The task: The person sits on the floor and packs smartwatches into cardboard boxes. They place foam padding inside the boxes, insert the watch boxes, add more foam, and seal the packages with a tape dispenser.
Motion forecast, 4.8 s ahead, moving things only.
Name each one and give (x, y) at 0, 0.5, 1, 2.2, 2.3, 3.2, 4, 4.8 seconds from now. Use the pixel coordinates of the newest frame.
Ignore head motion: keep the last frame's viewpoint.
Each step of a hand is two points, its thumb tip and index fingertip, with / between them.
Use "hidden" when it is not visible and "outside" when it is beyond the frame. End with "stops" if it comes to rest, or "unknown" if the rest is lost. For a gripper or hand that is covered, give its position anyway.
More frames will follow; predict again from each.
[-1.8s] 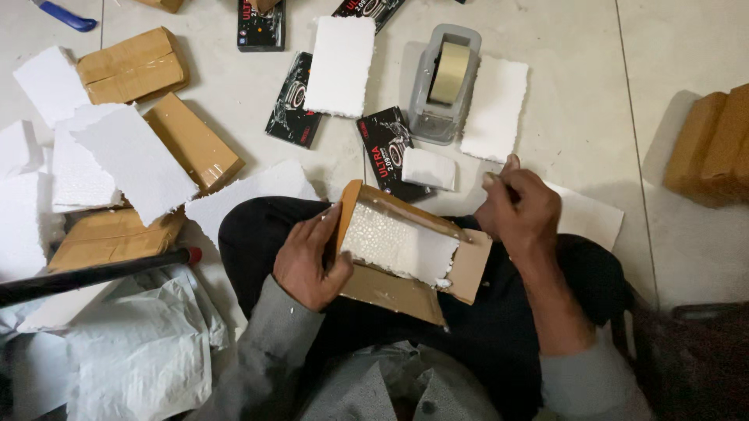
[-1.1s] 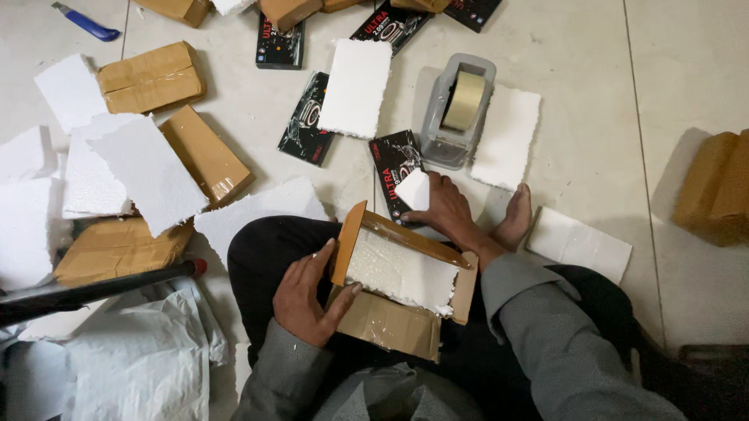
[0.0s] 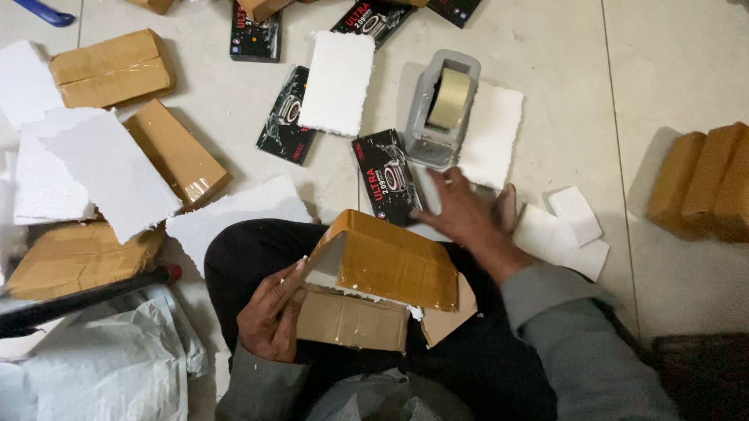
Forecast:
open brown cardboard box with foam lining: (384, 281) (379, 271) (377, 272) (386, 248) (397, 228) (401, 173) (420, 183) (418, 174)
black Ultra smartwatch box: (387, 177) (387, 177) (387, 177) (454, 143) (504, 168) (404, 191) (427, 201) (420, 168)
rough-edged white foam sheet: (491, 134) (491, 134) (599, 163) (620, 146) stops
grey tape dispenser: (444, 108) (453, 95) (456, 87) stops
smooth flat white foam pad: (559, 243) (559, 243) (543, 231) (607, 252) stops
left hand: (300, 286)/(301, 261) (298, 285)/(299, 260) (295, 287)/(297, 260) (324, 227)/(312, 216) (350, 184)/(342, 185) (386, 212)/(370, 191) (380, 208)/(374, 197) (376, 207)/(370, 192)
right hand: (417, 216)/(435, 173) (385, 189)/(407, 143) (513, 172)/(547, 161) (456, 169)/(470, 127) (506, 206)/(511, 158) (410, 209)/(412, 195) (412, 236)/(448, 188) (389, 207)/(436, 179)

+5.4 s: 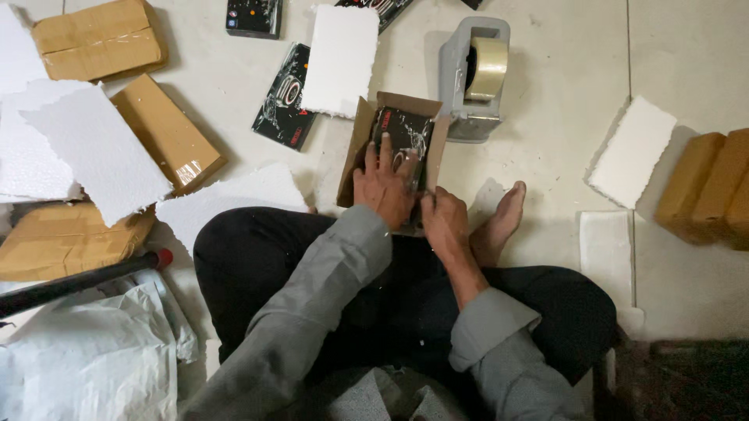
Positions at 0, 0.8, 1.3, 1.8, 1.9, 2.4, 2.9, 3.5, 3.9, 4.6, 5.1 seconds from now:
open brown cardboard box with foam lining: (394, 164) (391, 169) (395, 164) (394, 166) (396, 165) (394, 169) (396, 167) (396, 167) (395, 180) (389, 170) (391, 166)
black Ultra smartwatch box: (398, 158) (395, 168) (397, 164) (393, 169) (395, 167) (392, 165) (396, 164) (399, 167) (399, 185) (399, 171) (403, 168)
left hand: (412, 192)/(413, 150) (412, 201)/(404, 145) (395, 187)/(412, 145) (392, 179)/(408, 140) (397, 171)/(410, 135) (391, 180)/(405, 142) (385, 133)/(386, 90) (388, 152)/(396, 117) (394, 175)/(399, 144) (389, 183)/(398, 142) (384, 176)/(395, 136)
right hand: (426, 191)/(431, 194) (429, 198)/(436, 207) (421, 187)/(426, 190) (429, 187)/(430, 175) (421, 200)/(423, 192) (412, 180)/(412, 161) (412, 186)/(414, 171) (415, 181)/(409, 158) (415, 175)/(410, 150) (398, 216)/(400, 214) (405, 209)/(408, 206)

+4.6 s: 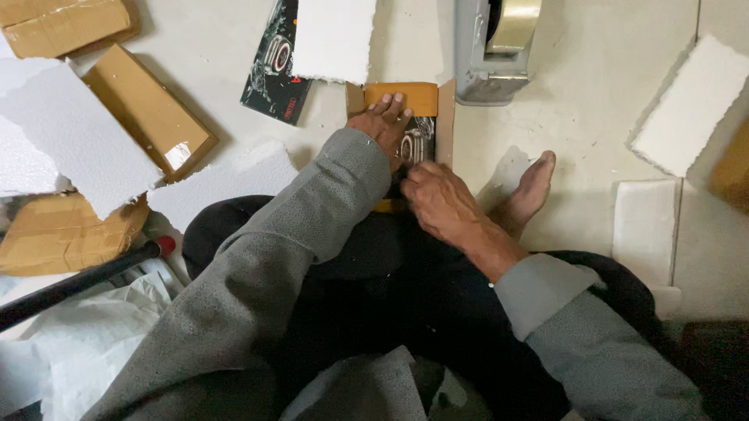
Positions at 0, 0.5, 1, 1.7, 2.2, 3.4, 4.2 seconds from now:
open brown cardboard box with foam lining: (400, 147) (402, 144) (410, 130) (402, 138) (404, 141) (397, 140) (390, 138)
black Ultra smartwatch box: (412, 145) (417, 142) (413, 128) (409, 135) (414, 139) (415, 141) (406, 143)
left hand: (401, 160)/(411, 109) (395, 153)/(406, 103) (416, 182)/(407, 107) (400, 186)/(402, 102) (397, 191)/(408, 104) (384, 189)/(405, 122) (398, 195)/(402, 115)
right hand: (411, 203)/(413, 201) (418, 197)/(422, 194) (421, 178)/(424, 168) (429, 164)/(416, 116) (437, 157)/(449, 110) (445, 128)/(445, 131) (413, 93)/(405, 71)

